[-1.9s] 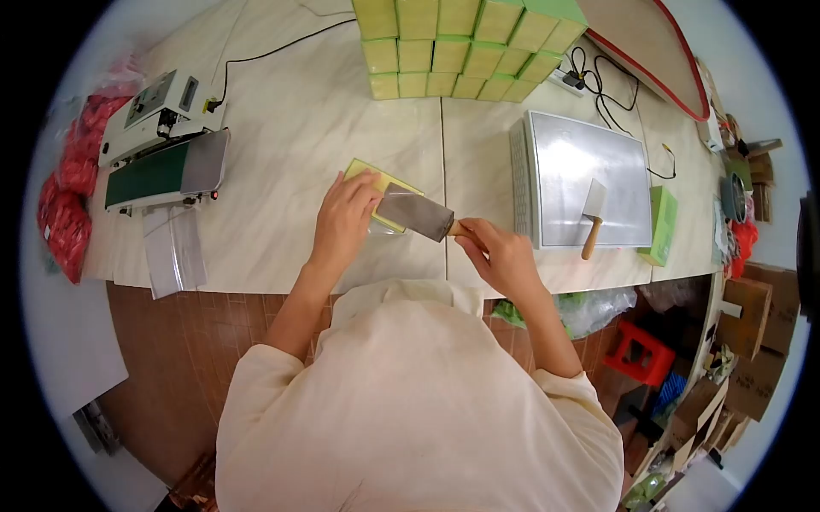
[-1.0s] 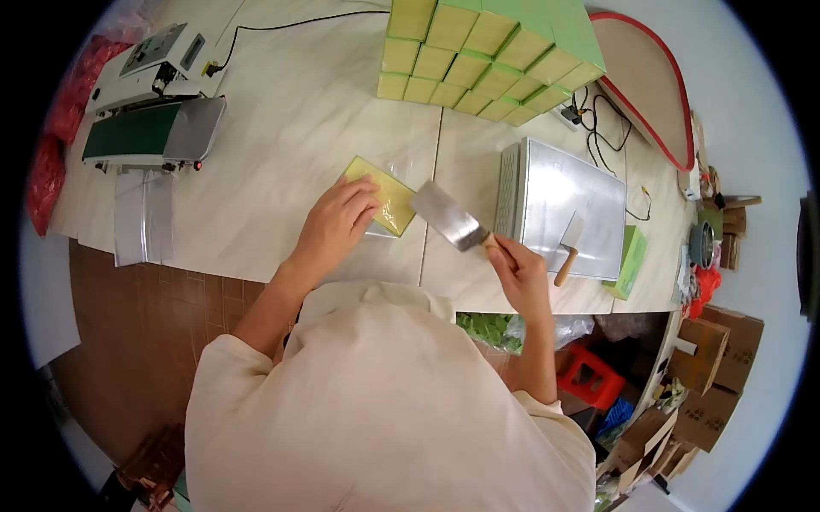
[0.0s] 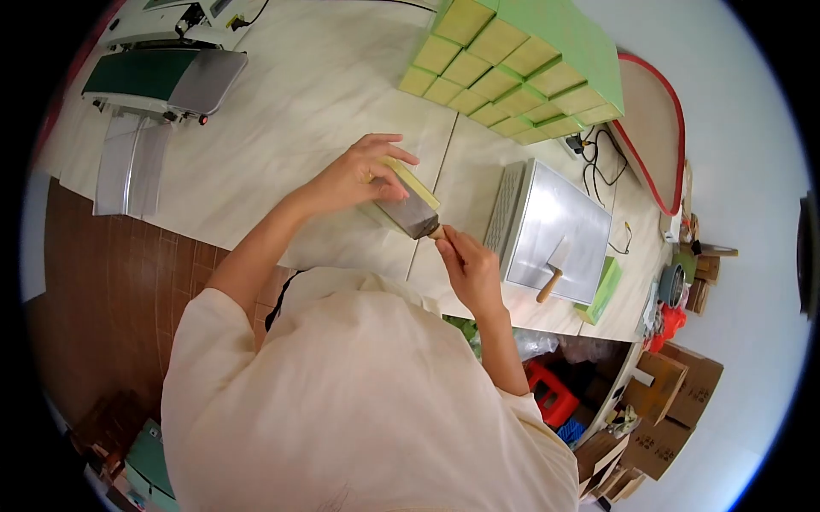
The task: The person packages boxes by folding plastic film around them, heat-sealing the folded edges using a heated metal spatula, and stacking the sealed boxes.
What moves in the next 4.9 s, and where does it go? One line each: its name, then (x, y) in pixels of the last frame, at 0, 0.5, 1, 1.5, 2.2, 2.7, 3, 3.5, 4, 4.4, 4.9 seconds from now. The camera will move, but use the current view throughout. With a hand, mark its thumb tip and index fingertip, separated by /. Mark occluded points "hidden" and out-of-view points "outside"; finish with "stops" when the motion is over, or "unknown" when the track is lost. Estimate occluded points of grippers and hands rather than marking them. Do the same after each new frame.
metal spatula with wooden handle: (420, 220) (419, 210) (436, 245) (398, 225) (421, 208) (427, 209) (451, 238) (430, 218) (426, 212) (424, 215) (417, 203)
left hand: (399, 200)/(400, 195) (380, 170)/(385, 159) (367, 193)/(363, 184) (378, 168)/(373, 162) (334, 137)/(394, 138) (345, 148)/(383, 149) stops
right hand: (438, 242)/(441, 230) (445, 231)/(446, 221) (468, 262)/(472, 251) (421, 245)/(427, 237) (442, 227)/(446, 214) (444, 227)/(449, 213) (468, 258)/(470, 243) (452, 240)/(455, 227) (440, 234)/(444, 221) (444, 236)/(448, 225) (439, 225)/(442, 221)

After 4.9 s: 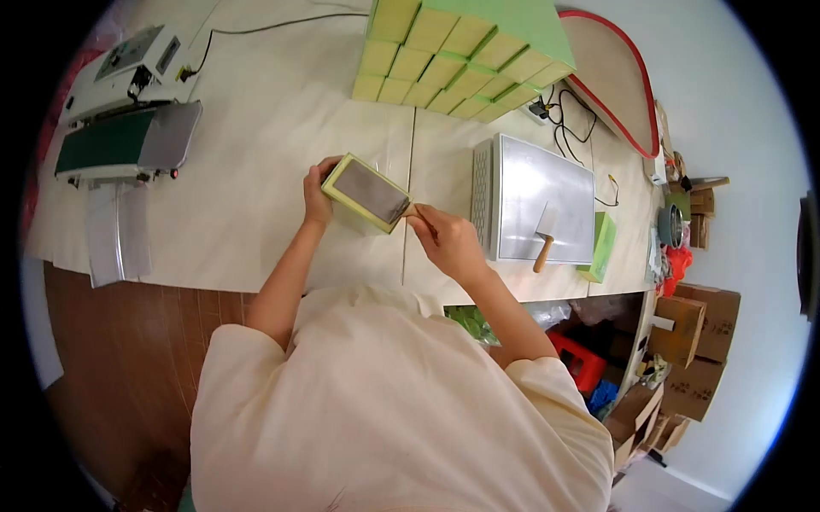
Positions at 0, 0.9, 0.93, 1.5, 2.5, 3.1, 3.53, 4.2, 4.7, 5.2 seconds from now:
green and yellow box wrapped in clear film: (365, 196) (362, 196) (362, 196) (334, 205) (366, 219) (371, 221) (371, 221) (393, 230) (390, 231) (379, 227)
metal spatula with wooden handle: (388, 204) (534, 214) (527, 215) stops
metal spatula with wooden handle: (546, 233) (546, 233) (546, 233) (546, 233) (546, 233) (546, 233) (546, 233) (546, 232) (494, 252) (464, 263)
left hand: (312, 164)/(346, 161) (301, 232)/(317, 234) (303, 232)/(319, 235) (309, 220)/(341, 224) (341, 190)/(341, 176) (372, 167)/(368, 158) (402, 214)/(392, 206) (444, 222)/(427, 224) (418, 211)/(413, 213) (401, 209)/(395, 208)
right hand: (411, 220)/(414, 215) (501, 207)/(518, 198) (485, 203)/(501, 191) (354, 245)/(370, 187) (413, 221)/(427, 199) (522, 229)/(522, 226) (549, 257)/(554, 261) (542, 245)/(544, 250) (512, 268)/(515, 260) (480, 278)/(486, 274)

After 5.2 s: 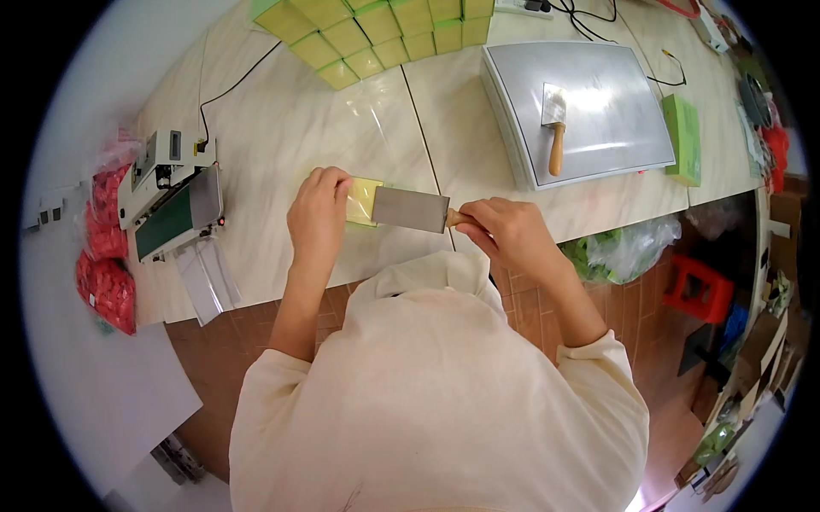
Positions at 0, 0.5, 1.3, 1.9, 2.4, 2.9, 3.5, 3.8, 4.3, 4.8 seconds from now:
green and yellow box wrapped in clear film: (364, 202) (350, 199) (350, 197) (352, 199) (355, 193) (343, 199) (333, 197) (348, 197) (378, 166) (428, 180)
metal spatula with wooden handle: (432, 214) (396, 214) (382, 217) (411, 224) (393, 222) (386, 197) (389, 202) (564, 110) (582, 130) (582, 130)
left hand: (348, 183)/(341, 185) (340, 229)/(343, 193) (344, 237)/(340, 220) (338, 203)/(330, 202) (341, 191)/(335, 191) (339, 178)/(333, 154) (320, 188)/(308, 166) (332, 224)/(298, 171) (389, 165)/(347, 140) (403, 196)/(383, 175)
right hand: (461, 225)/(468, 218) (422, 226)/(435, 223) (410, 228)/(423, 225) (441, 246)/(446, 235) (424, 235)/(430, 224) (414, 206)/(421, 197) (417, 208)/(421, 195) (581, 129)/(580, 137) (545, 146)/(564, 129) (439, 193)/(483, 165)

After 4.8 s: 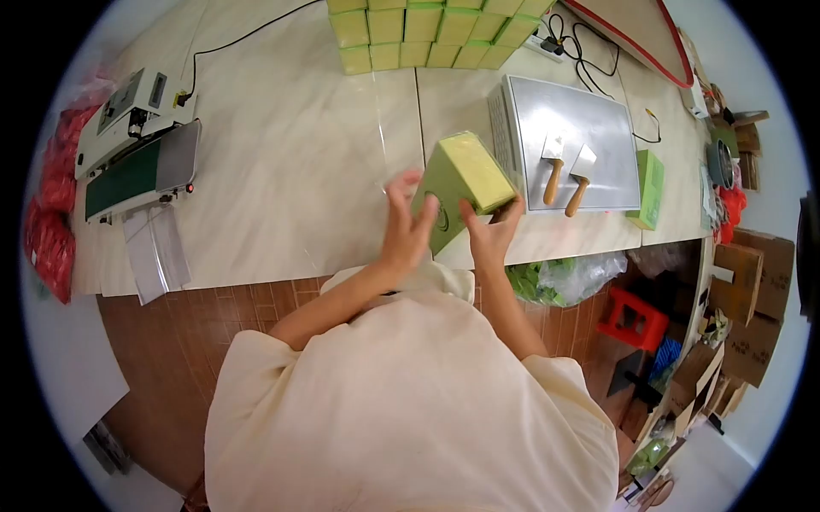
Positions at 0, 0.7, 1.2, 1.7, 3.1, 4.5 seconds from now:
green and yellow box wrapped in clear film: (461, 188) (453, 166) (443, 156) (438, 164) (431, 164) (408, 179)
metal spatula with wooden handle: (552, 159) (552, 159) (558, 167) (506, 221) (495, 178) (449, 208)
left hand: (433, 198)/(411, 173) (434, 171)/(428, 157) (470, 188)/(457, 185) (439, 172)/(430, 170) (417, 163)/(420, 162) (420, 173)/(415, 172)
right hand: (460, 202)/(501, 184) (557, 179)/(573, 169) (554, 186)/(559, 184) (533, 245)/(539, 234) (518, 204)/(524, 190) (474, 236)/(478, 220)

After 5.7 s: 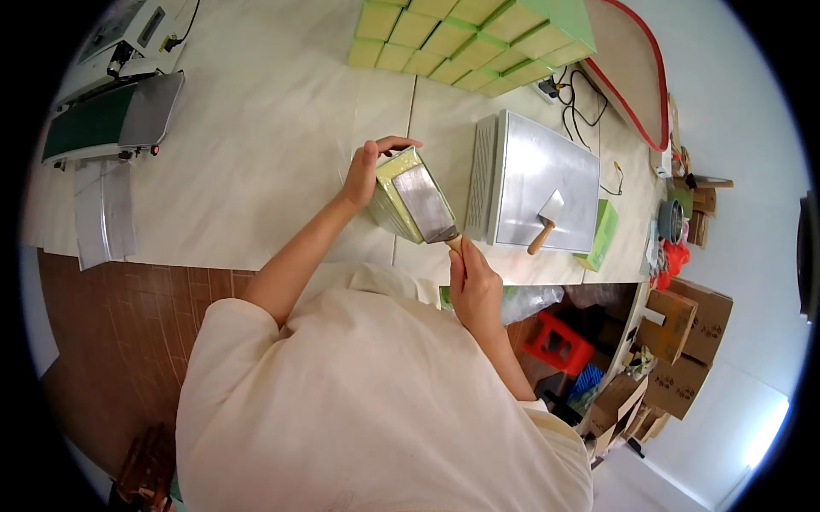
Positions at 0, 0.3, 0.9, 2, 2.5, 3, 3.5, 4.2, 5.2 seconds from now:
green and yellow box wrapped in clear film: (409, 195) (408, 194) (405, 197) (406, 193) (407, 183) (417, 172) (616, 54) outside outside
metal spatula with wooden handle: (434, 223) (452, 256) (429, 217) (440, 209) (527, 197) stops
left hand: (371, 142)/(418, 150) (370, 134)/(415, 149) (363, 136)/(411, 149) (367, 132)/(410, 145) (380, 120)/(416, 134) (408, 105)/(432, 121) (390, 194)/(393, 196) (360, 197)/(362, 200) (333, 237)/(329, 240)
right hand: (456, 254)/(462, 235) (473, 285)/(476, 267) (450, 243)/(452, 226) (463, 236)/(468, 228) (531, 205)/(529, 208) (393, 215)/(423, 191) (637, 84)/(656, 76) (668, 92)/(675, 96) (580, 244)/(603, 250)

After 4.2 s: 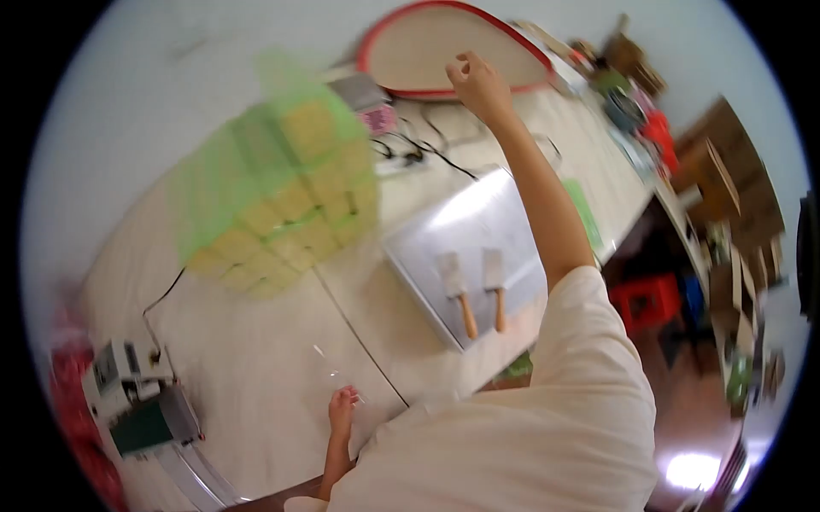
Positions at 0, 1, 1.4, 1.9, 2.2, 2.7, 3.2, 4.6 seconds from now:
green box with orange lettering: (582, 212) (567, 219) (604, 222) (405, 409) (357, 405) (358, 404) (361, 410) (336, 403)
clear plastic film sheet: hidden hidden hidden hidden (321, 353) (321, 353) (317, 376) (304, 421)
left hand: (345, 390)/(351, 387) (349, 428)/(350, 429) (364, 391)/(366, 393) (390, 393)/(441, 403) (317, 415)/(351, 400) (285, 423)/(286, 420) (295, 415)/(302, 414) (281, 444)/(288, 445)
right hand: (448, 71)/(464, 58) (567, 239)/(591, 219) (602, 243)/(622, 236) (459, 403)/(452, 406) (393, 443)/(366, 414) (341, 428)/(357, 393) (346, 432)/(351, 403) (323, 427)/(323, 397)

